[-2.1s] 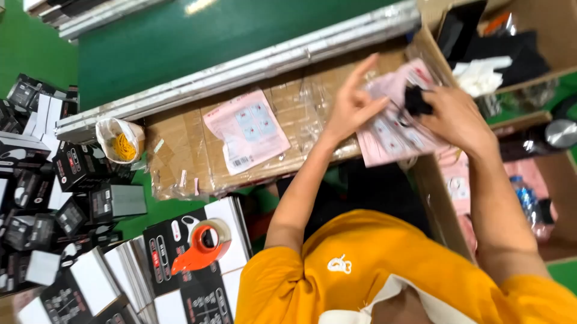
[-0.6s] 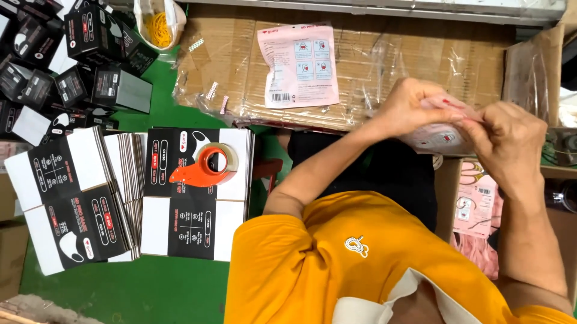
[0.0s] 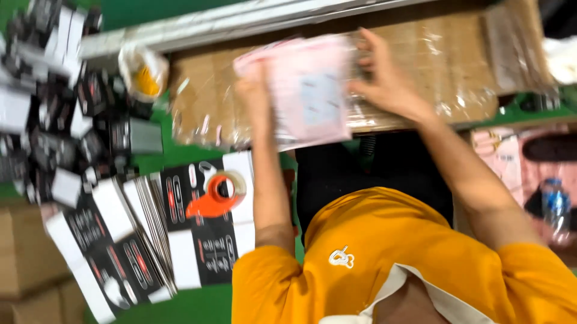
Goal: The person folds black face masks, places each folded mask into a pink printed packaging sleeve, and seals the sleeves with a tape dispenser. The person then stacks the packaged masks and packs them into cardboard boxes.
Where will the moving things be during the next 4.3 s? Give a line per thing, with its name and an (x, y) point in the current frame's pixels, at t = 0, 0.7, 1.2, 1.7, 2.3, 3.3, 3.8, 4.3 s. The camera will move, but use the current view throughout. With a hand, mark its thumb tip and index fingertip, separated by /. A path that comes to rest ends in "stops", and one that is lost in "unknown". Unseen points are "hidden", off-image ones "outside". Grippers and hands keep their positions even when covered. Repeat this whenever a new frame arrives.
pink printed mask sleeve: (307, 92) (269, 59) (297, 58) stops
stack of empty pink sleeves: (498, 162) (572, 137) outside outside (554, 114) (503, 141) (487, 48) (477, 31)
left hand: (267, 62)/(272, 77) (240, 28)/(236, 38) unknown
right hand: (348, 86)/(361, 39) (540, 161)/(559, 157) outside outside outside outside unknown

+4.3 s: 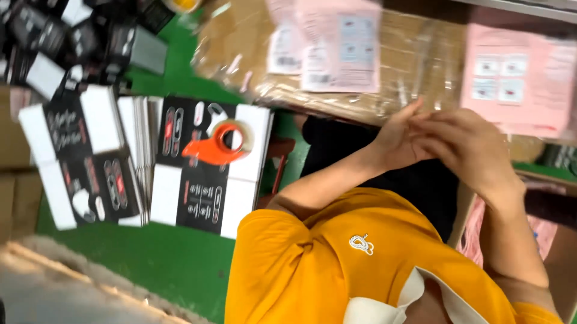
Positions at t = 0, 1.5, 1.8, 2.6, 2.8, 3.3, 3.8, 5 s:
bundle of black face masks: hidden (440, 15) (398, 53) (389, 72) (387, 77) (444, 124) (567, 163) (515, 130)
left hand: (418, 99)/(452, 116) (388, 86)/outside (387, 89)/(384, 12) (386, 101)/(374, 19) (386, 96)/(378, 17) (439, 129)/(507, 78) (513, 108)/(513, 101) (515, 118)/(563, 70)
right hand: (434, 142)/(432, 124) (444, 49)/(442, 11) (400, 87)/(432, 14) (392, 90)/(410, 48) (388, 82)/(411, 43) (439, 127)/(488, 88) (541, 169)/outside (522, 136)/(534, 118)

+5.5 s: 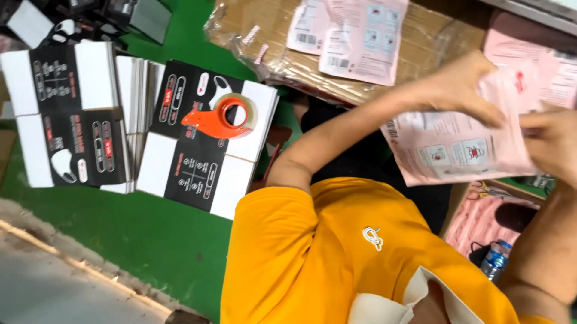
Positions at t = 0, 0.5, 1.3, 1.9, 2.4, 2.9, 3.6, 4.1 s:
pink printed mask sleeve: (462, 135) (475, 106) (456, 98) (392, 59) (351, 19) (336, 18) stops
bundle of black face masks: hidden hidden hidden hidden hidden outside (434, 62) (498, 82)
left hand: (500, 123)/(501, 100) (490, 94)/(494, 82) (486, 76)/(487, 68) outside/(381, 18) outside (487, 20)/outside (421, 82)/(424, 52) (381, 49)/(383, 31)
right hand: (502, 135)/(500, 123) (504, 110)/(521, 82) (494, 82)/(512, 83) (418, 98)/(462, 42) outside outside (433, 85)/(471, 44) (527, 64)/(547, 40)

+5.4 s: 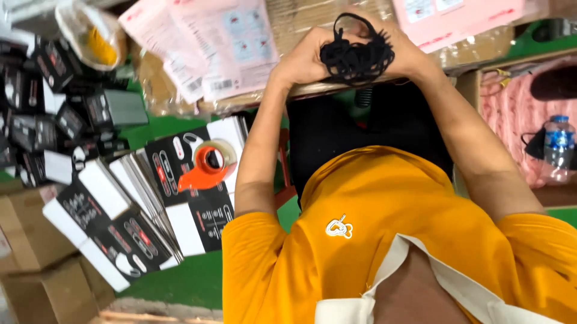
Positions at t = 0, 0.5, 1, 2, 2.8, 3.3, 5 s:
bundle of black face masks: (356, 54) (576, 24) (550, 37) (564, 15) (501, 17) hidden hidden
pink printed mask sleeve: hidden hidden hidden outside (472, 16) (457, 55) (278, 56)
left hand: (344, 69)/(352, 58) (475, 9)/(477, 3) outside outside (498, 10)/outside (468, 38)/(472, 3) (241, 12)/(198, 7)
right hand: (353, 64)/(350, 23) outside outside (530, 30)/outside (522, 18)/outside (489, 48)/(478, 29) (307, 18)/(318, 16)

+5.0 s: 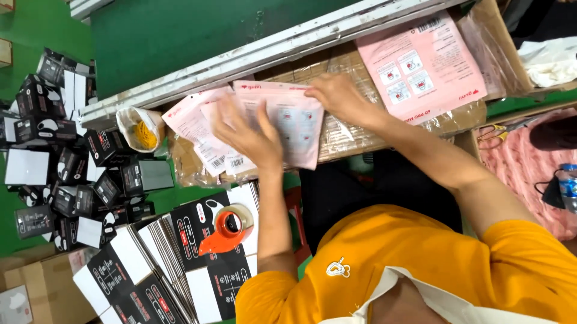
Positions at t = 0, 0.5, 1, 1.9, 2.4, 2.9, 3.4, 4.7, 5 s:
pink printed mask sleeve: (284, 124) (262, 132) (260, 124) stops
bundle of black face masks: hidden hidden (349, 76) (343, 120) (332, 108) (370, 113) (343, 107) (575, 109) (508, 95)
left hand: (255, 97)/(226, 95) (289, 120)/(273, 108) (347, 107)/(310, 47) (351, 132)/(310, 93) (327, 125)/(296, 97) (294, 130)/(326, 100) (343, 161)/(317, 98) (449, 90)/(446, 88) (458, 87)/(456, 84)

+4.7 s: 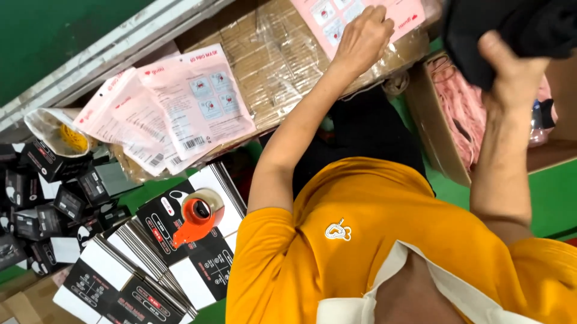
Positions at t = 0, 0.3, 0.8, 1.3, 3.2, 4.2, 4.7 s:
bundle of black face masks: (505, 31) (442, 28) (376, 22) (365, 36) hidden hidden hidden
pink printed mask sleeve: hidden (340, 18) (365, 46) (351, 68) (203, 101) stops
bundle of black face masks: hidden hidden hidden hidden outside (277, 59) (395, 95)
left hand: (386, 32)/(383, 31) (392, 27)/(390, 24) (368, 15)/outside (348, 62)/(348, 24) outside (289, 77)/(242, 32) (253, 110)/(234, 47)
right hand: (483, 40)/(528, 2) (422, 39)/(430, 18) (388, 24)/outside (391, 53)/(383, 29) outside (292, 74)/(284, 40) (362, 60)/(350, 45)

